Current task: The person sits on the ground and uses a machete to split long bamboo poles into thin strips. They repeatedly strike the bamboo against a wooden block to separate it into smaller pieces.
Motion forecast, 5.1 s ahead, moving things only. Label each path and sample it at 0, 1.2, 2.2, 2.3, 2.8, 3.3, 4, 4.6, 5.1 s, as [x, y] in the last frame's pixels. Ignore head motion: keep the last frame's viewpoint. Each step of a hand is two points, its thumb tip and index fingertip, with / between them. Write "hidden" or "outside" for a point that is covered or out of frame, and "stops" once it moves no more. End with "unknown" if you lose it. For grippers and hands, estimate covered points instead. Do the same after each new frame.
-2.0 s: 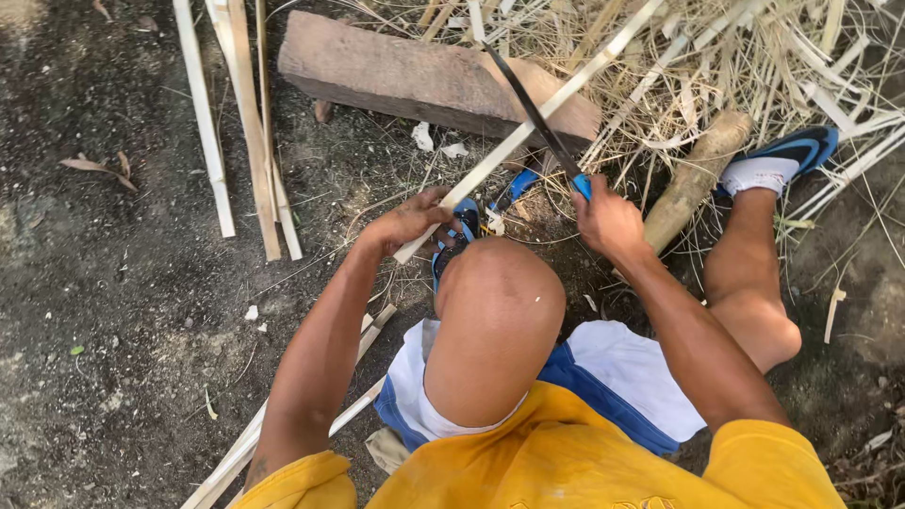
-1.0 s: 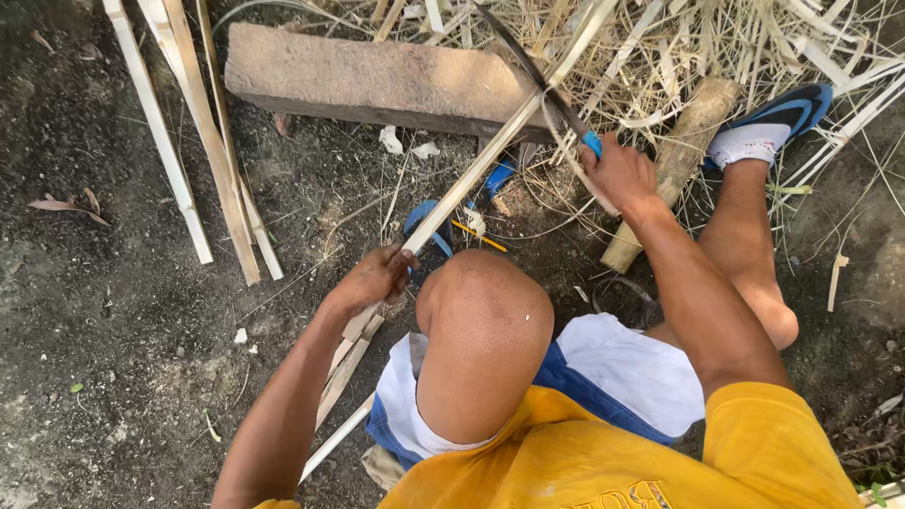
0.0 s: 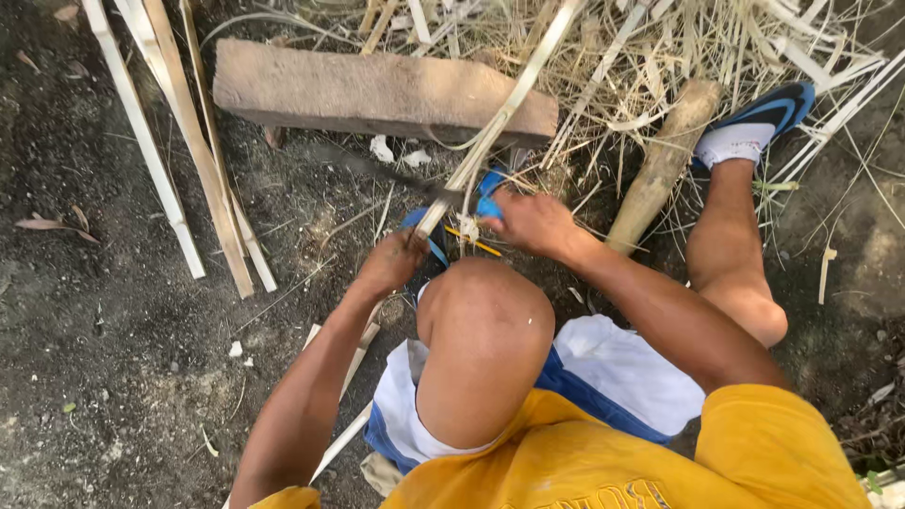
machete with blue handle: [417, 185] [552, 83] [490, 113] [468, 161] [503, 102] [523, 85] [501, 109] [499, 112] [488, 110]
long bamboo strip: [495, 127] [480, 161] [493, 142] [485, 145] [464, 163] [440, 209] [453, 192] [430, 242] [445, 212]
left hand: [418, 242]/[418, 260] [394, 274]/[403, 284] [429, 241]/[430, 265] [432, 239]/[435, 260] [407, 259]/[413, 281] [382, 292]/[392, 317] [455, 199]/[454, 225] [433, 196]/[437, 197] [453, 203]/[462, 220]
right hand: [505, 194]/[527, 188] [573, 137]/[598, 142] [525, 164]/[550, 165] [507, 189]/[532, 184] [537, 148]/[561, 146] [558, 138]/[587, 141] [528, 166]/[552, 167] [547, 165]/[572, 159] [529, 168]/[556, 171]

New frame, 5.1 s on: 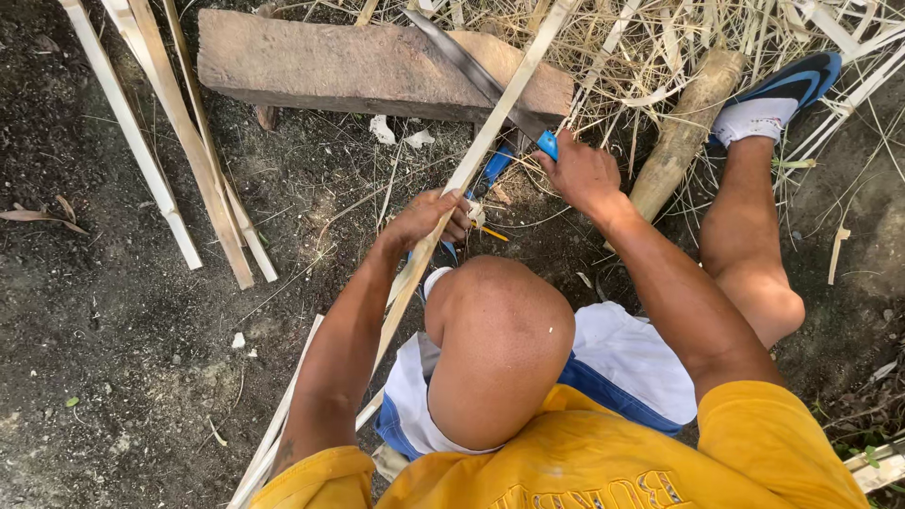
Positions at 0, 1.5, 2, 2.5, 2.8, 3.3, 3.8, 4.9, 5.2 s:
machete with blue handle: [492, 91] [535, 65] [602, 60] [520, 88] [478, 110] [460, 108] [515, 108] [466, 131] [518, 81]
long bamboo strip: [450, 201] [423, 219] [424, 224] [435, 239] [435, 239] [435, 239] [435, 239] [453, 195] [436, 203]
short pale bamboo offcut: hidden hidden [487, 91] [429, 82] [405, 93] [389, 101] [460, 85] [438, 29] [438, 29]
left hand: [456, 189]/[465, 206] [384, 267]/[382, 285] [393, 269]/[395, 294] [406, 192]/[384, 169] [398, 178]/[392, 175] [388, 149]/[379, 147] [447, 73]/[448, 45] [449, 200]/[451, 213] [418, 234]/[417, 249]
right hand: [535, 152]/[563, 155] [569, 119]/[596, 121] [606, 104]/[626, 119] [539, 165]/[554, 174] [515, 185]/[520, 196] [503, 167]/[517, 184] [548, 198]/[544, 218] [511, 191]/[537, 192] [546, 149]/[570, 156]

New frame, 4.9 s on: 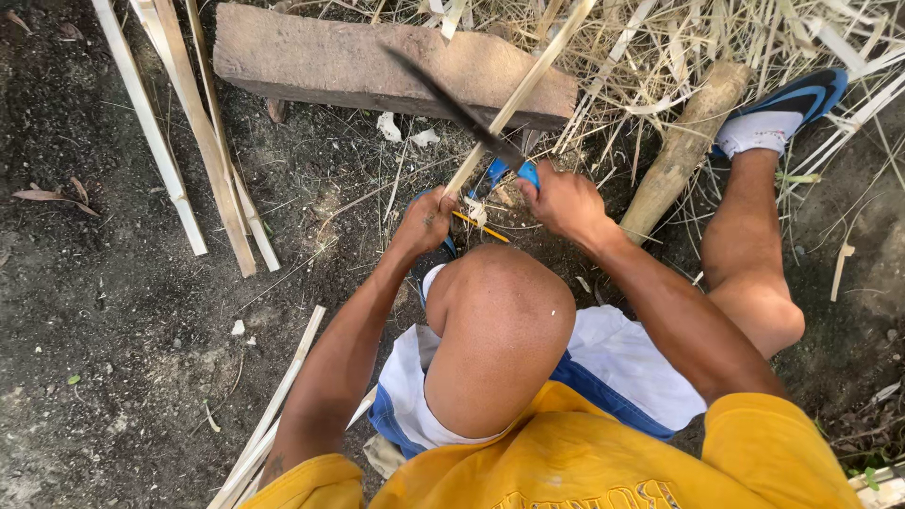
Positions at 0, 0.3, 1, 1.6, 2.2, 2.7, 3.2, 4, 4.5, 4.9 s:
machete with blue handle: [471, 124] [524, 76] [590, 66] [427, 186] [598, 61] [495, 135] [457, 153] [582, 69] [427, 159] [561, 66]
long bamboo strip: [455, 187] [439, 194] [410, 213] [417, 204] [398, 232] [411, 220] [425, 204] [382, 255] [423, 209] [395, 248]
left hand: [450, 194]/[452, 206] [418, 226]/[417, 241] [381, 257]/[377, 264] [401, 222]/[395, 226] [373, 269]/[364, 263] [385, 258]/[375, 259] [427, 220]/[414, 214] [374, 275]/[366, 275] [427, 212]/[425, 218] [394, 264]/[389, 269]
right hand: [513, 186]/[539, 188] [550, 145]/[573, 153] [596, 129]/[612, 132] [511, 203]/[536, 196] [600, 124]/[615, 136] [557, 156]/[581, 156] [518, 203]/[541, 199] [591, 123]/[610, 136] [487, 211]/[511, 202] [582, 111]/[608, 122]

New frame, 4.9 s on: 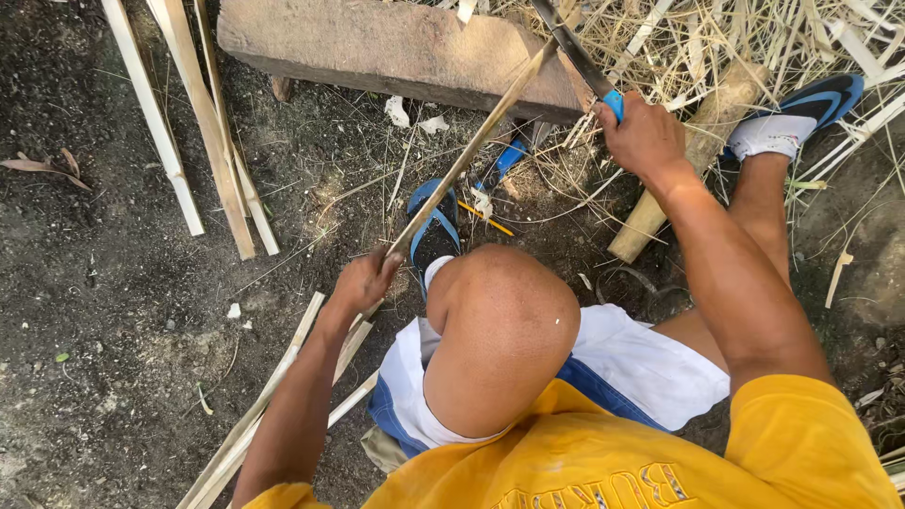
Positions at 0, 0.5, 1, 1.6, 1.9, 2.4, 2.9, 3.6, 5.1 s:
machete with blue handle: [580, 59] [454, 150] [528, 72] [522, 111] [624, 152] [586, 90] [441, 178] [536, 108] [430, 195]
long bamboo strip: [403, 238] [413, 213] [349, 256] [227, 191] [256, 111] [526, 78] [529, 93] [470, 172] [454, 168]
left hand: [399, 254]/[393, 258] [440, 189]/[436, 192] [436, 202]/[442, 199] [348, 146]/[322, 126] [283, 122]/[289, 104] [471, 170]/[470, 167] [450, 198]/[449, 201] [413, 234]/[407, 237] [420, 214]/[405, 220]
right hand: [598, 107]/[623, 120] [529, 187]/[554, 184] [562, 142]/[584, 151] [560, 176]/[583, 184] [603, 171]/[604, 190] [587, 180]/[602, 184] [531, 209]/[555, 203] [577, 166]/[604, 168] [516, 217]/[543, 205]

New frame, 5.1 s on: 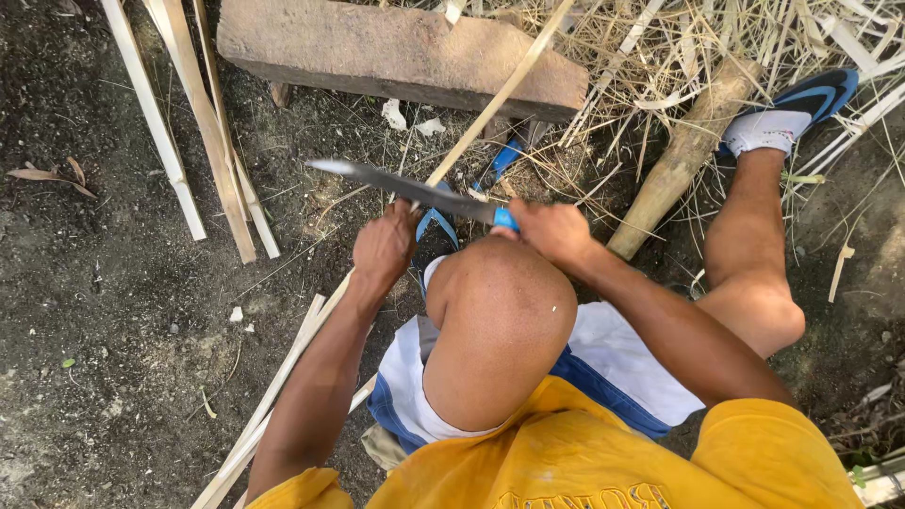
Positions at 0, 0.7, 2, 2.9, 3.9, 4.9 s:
machete with blue handle: [421, 194] [449, 181] [546, 77] [477, 100] [489, 114] [444, 172]
long bamboo strip: [445, 167] [412, 202] [474, 145] [460, 172] [416, 202] [421, 212]
left hand: [412, 212]/[398, 219] [380, 250]/[368, 254] [478, 139]/[478, 134] [460, 189]/[471, 186] [395, 237]/[384, 248] [401, 254]/[398, 254]
right hand: [506, 213]/[533, 202] [548, 190]/[570, 182] [565, 132]/[580, 148] [518, 182]/[546, 176] [552, 166]/[574, 168] [535, 183]/[555, 178]

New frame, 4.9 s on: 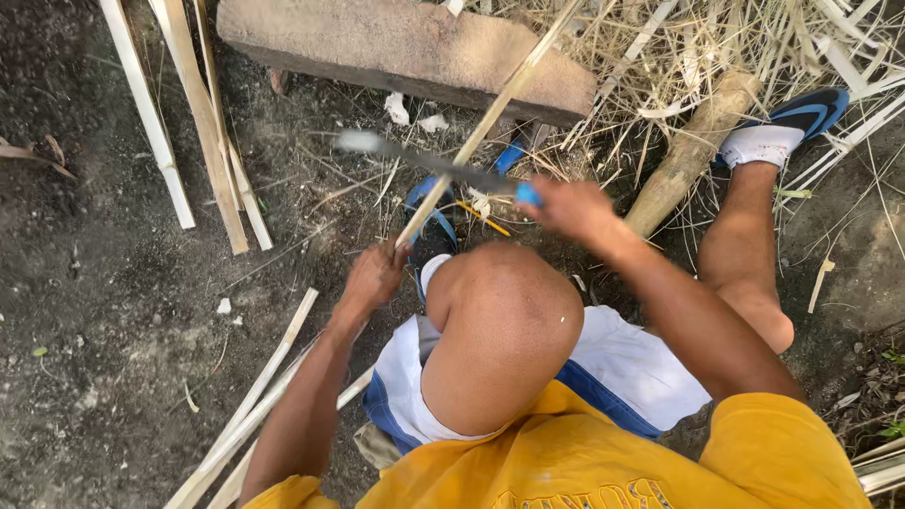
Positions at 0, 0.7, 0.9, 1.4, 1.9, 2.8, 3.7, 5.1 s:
machete with blue handle: [450, 170] [508, 91] [515, 150] [549, 85] [616, 64] [457, 158] [644, 60] [454, 180]
long bamboo strip: [424, 209] [421, 209] [406, 220] [420, 210] [408, 230] [415, 212] [400, 245] [431, 222]
left hand: [403, 250]/[399, 250] [408, 231]/[396, 234] [396, 244]/[385, 247] [468, 166]/[467, 131] [396, 252]/[391, 255] [417, 221]/[404, 218] [385, 267]/[378, 262] [418, 237]/[415, 254]
right hand: [540, 185]/[559, 181] [543, 172]/[566, 172] [537, 193]/[559, 185] [565, 149]/[577, 154] [609, 119]/[629, 132] [527, 192]/[548, 173] [629, 107]/[646, 123] [553, 181]/[571, 181]

